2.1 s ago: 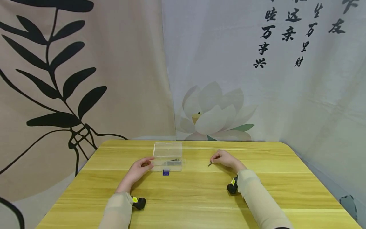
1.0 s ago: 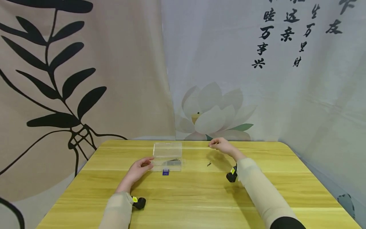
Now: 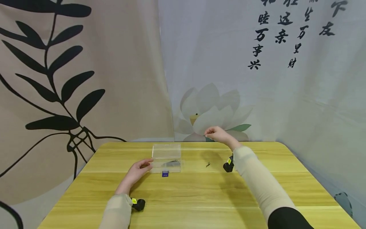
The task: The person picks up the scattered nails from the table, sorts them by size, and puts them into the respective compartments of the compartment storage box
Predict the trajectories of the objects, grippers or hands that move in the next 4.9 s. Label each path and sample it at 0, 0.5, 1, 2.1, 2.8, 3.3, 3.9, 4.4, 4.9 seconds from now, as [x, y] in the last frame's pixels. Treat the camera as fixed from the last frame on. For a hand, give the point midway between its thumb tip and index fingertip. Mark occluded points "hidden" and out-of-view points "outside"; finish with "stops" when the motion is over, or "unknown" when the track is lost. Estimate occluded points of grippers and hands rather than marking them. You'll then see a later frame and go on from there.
small dark nail: [204, 135] [193, 144] [184, 150] [174, 163] hidden hidden hidden hidden hidden
right hand: [201, 136] [191, 144] [181, 150] [172, 162] [193, 157] [205, 158] [206, 164] [206, 164] [207, 160]

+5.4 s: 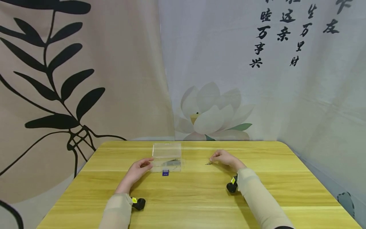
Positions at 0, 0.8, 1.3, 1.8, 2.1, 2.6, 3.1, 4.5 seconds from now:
small dark nail: [210, 160] [204, 147] [198, 144] [191, 147] [181, 155] [175, 162] hidden hidden
right hand: [207, 160] [201, 146] [195, 144] [188, 147] [178, 154] [172, 161] [179, 156] [206, 163]

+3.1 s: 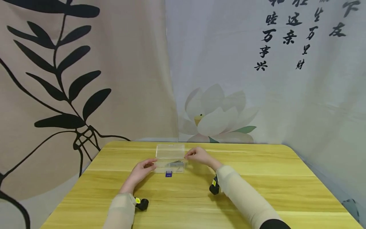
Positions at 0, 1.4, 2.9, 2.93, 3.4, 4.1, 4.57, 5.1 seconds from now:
small dark nail: hidden [211, 166] [211, 165] [211, 165] [213, 162] [212, 143] [210, 138] [205, 140]
right hand: [182, 157] [209, 166] [209, 164] [210, 164] [210, 159] [208, 144] [207, 140] [201, 140]

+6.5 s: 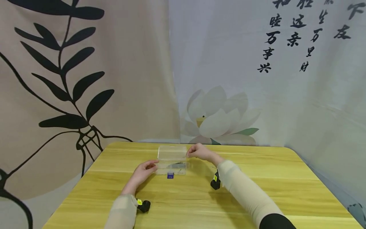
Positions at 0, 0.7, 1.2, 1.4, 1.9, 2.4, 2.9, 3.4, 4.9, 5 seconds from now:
small dark nail: [186, 156] [182, 163] [182, 163] [181, 163] [181, 164] hidden hidden hidden hidden hidden
right hand: [183, 156] [180, 164] [179, 165] [179, 165] [179, 164] [191, 156] [205, 158] [213, 165] [214, 164] [214, 162]

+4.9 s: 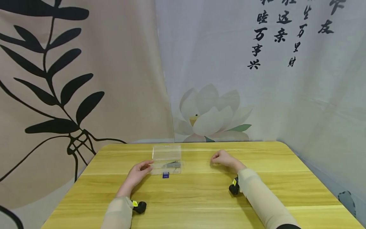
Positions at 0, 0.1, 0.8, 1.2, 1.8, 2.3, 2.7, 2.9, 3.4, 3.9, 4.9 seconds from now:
small dark nail: [211, 162] [211, 160] [211, 146] [207, 141] [206, 137] [197, 144] [189, 150] [186, 153] [181, 159] [177, 164] hidden
right hand: [208, 162] [208, 159] [207, 146] [204, 141] [202, 138] [194, 146] [186, 150] [183, 154] [178, 159] [175, 165] [183, 161]

